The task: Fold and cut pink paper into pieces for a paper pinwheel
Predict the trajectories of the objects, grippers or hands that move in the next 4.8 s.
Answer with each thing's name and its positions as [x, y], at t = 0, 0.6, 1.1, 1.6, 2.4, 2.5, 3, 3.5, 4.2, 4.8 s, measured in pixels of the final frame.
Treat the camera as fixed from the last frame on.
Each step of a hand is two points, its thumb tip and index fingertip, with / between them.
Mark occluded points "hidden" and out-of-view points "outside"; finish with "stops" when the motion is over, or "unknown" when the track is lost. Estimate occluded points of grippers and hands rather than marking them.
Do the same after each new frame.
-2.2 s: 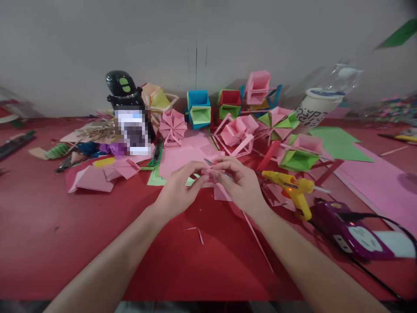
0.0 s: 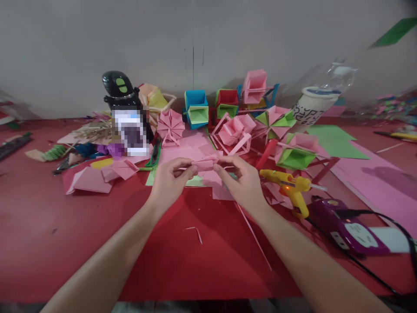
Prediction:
small folded pink paper piece: [205, 164] [205, 163] [204, 168] [205, 171] [203, 174] [202, 173] [203, 172] [202, 172] [205, 175] [203, 171]
left hand: [198, 167]/[196, 166] [200, 171]/[200, 169] [198, 168]/[201, 165] [200, 167]/[201, 164] [204, 172]/[199, 175] [203, 171]/[200, 174] [205, 172]/[200, 172] [208, 178]/[199, 161] [207, 175]/[200, 177] [210, 176]/[204, 174]
right hand: [217, 166]/[216, 162] [218, 167]/[214, 159] [217, 169]/[210, 167] [211, 172]/[214, 165] [209, 180]/[203, 166] [209, 180]/[203, 165] [209, 178]/[207, 164] [210, 172]/[215, 177] [213, 170]/[214, 173] [211, 172]/[215, 170]

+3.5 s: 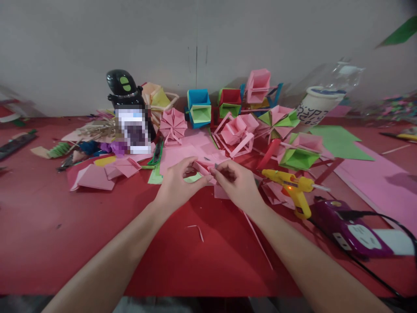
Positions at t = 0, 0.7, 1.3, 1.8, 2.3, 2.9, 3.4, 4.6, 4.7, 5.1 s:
small folded pink paper piece: [205, 170] [207, 174] [205, 170] [206, 171] [207, 175] [206, 181] [205, 183] [207, 170] stops
left hand: [211, 177]/[201, 160] [209, 174]/[202, 175] [213, 174]/[206, 173] [207, 174]/[205, 166] [203, 175]/[207, 173] [205, 176]/[207, 178] [206, 177]/[202, 173] [211, 180]/[208, 168] [204, 172]/[203, 166] [199, 172]/[197, 164]
right hand: [212, 171]/[217, 176] [216, 169]/[216, 172] [213, 171]/[217, 169] [214, 172]/[215, 173] [213, 174]/[212, 168] [212, 175]/[212, 179] [211, 177]/[210, 180] [216, 168]/[216, 175] [215, 168]/[216, 173] [212, 173]/[216, 181]

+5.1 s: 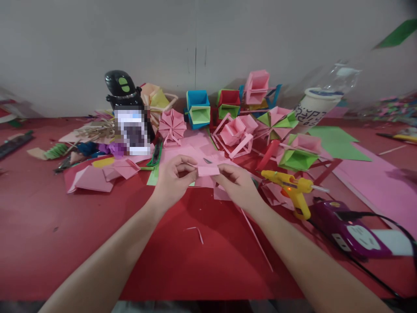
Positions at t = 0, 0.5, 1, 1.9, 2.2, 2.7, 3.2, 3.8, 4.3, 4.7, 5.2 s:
small folded pink paper piece: [208, 171] [206, 172] [206, 169] [205, 168] [206, 178] [207, 179] [203, 178] [190, 186] hidden hidden hidden
green-handled scissors: [210, 162] [210, 162] [210, 162] [210, 162] [210, 162] [210, 162] [210, 162] [210, 162] [210, 162] [210, 162] [242, 172]
left hand: [199, 173]/[196, 166] [198, 175]/[194, 167] [200, 172]/[187, 166] [198, 171]/[194, 172] [196, 177]/[202, 179] [175, 159]/[174, 157] [123, 162]/[119, 152] [142, 151]/[148, 143] [168, 164]/[179, 165] [175, 176]/[178, 167] [168, 171]/[171, 169]
right hand: [212, 174]/[215, 183] [210, 177]/[216, 186] [208, 175]/[212, 184] [209, 173]/[210, 182] [214, 173]/[208, 167] [211, 173]/[210, 170] [208, 177]/[206, 170] [194, 185]/[194, 182] unknown

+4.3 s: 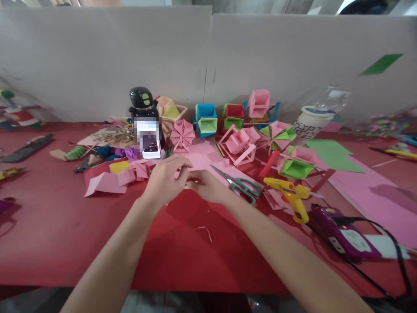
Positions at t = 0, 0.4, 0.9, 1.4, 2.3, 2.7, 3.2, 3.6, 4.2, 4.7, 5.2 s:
large pink paper sheet: [199, 158] [199, 158] [200, 164] [201, 165] [194, 165] [191, 165] [195, 143] [198, 133] [222, 125] [252, 135] [307, 104]
green-handled scissors: [237, 183] [237, 183] [248, 178] [255, 186] stops
left hand: [184, 169]/[193, 170] [186, 180]/[187, 172] [179, 176]/[181, 174] [180, 174]/[183, 172] [180, 165]/[178, 157] [176, 163]/[174, 155] [183, 166]/[182, 160] [188, 170]/[186, 162] [182, 164]/[181, 157] [188, 161]/[191, 159] [210, 173]/[214, 163]

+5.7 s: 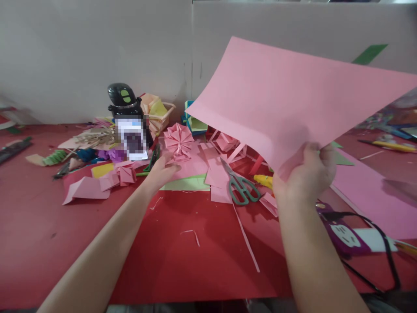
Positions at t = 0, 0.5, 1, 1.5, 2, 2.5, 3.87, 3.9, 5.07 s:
large pink paper sheet: [289, 98] [273, 108] [265, 113] [213, 145] [211, 187] [208, 181] [199, 201] [200, 199] [199, 216]
pink paper pinwheel: [178, 140] [169, 135] stops
left hand: [182, 166]/[178, 154] [169, 159]/[167, 150] unknown
right hand: [309, 141]/[315, 141] [302, 142]/[304, 139] [296, 142]/[299, 141] [262, 146]/[264, 146] [235, 172]/[232, 170] [233, 167]/[232, 170] [217, 171]/[216, 167] [218, 171]/[216, 167] [205, 176]/[206, 155]

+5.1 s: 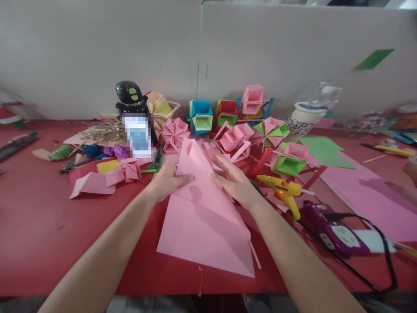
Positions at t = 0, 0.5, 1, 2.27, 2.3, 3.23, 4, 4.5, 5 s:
large pink paper sheet: [203, 213] [208, 213] [207, 213] [206, 219] [206, 219] [206, 222] [207, 223] [193, 219] [193, 218]
right hand: [210, 174]/[211, 154] [209, 175]/[207, 170] [210, 175]/[206, 170] [204, 195]/[199, 175] [204, 196]/[198, 176] [201, 196]/[195, 179] [201, 190]/[192, 184] [222, 158]/[199, 175] [201, 189]/[202, 191]

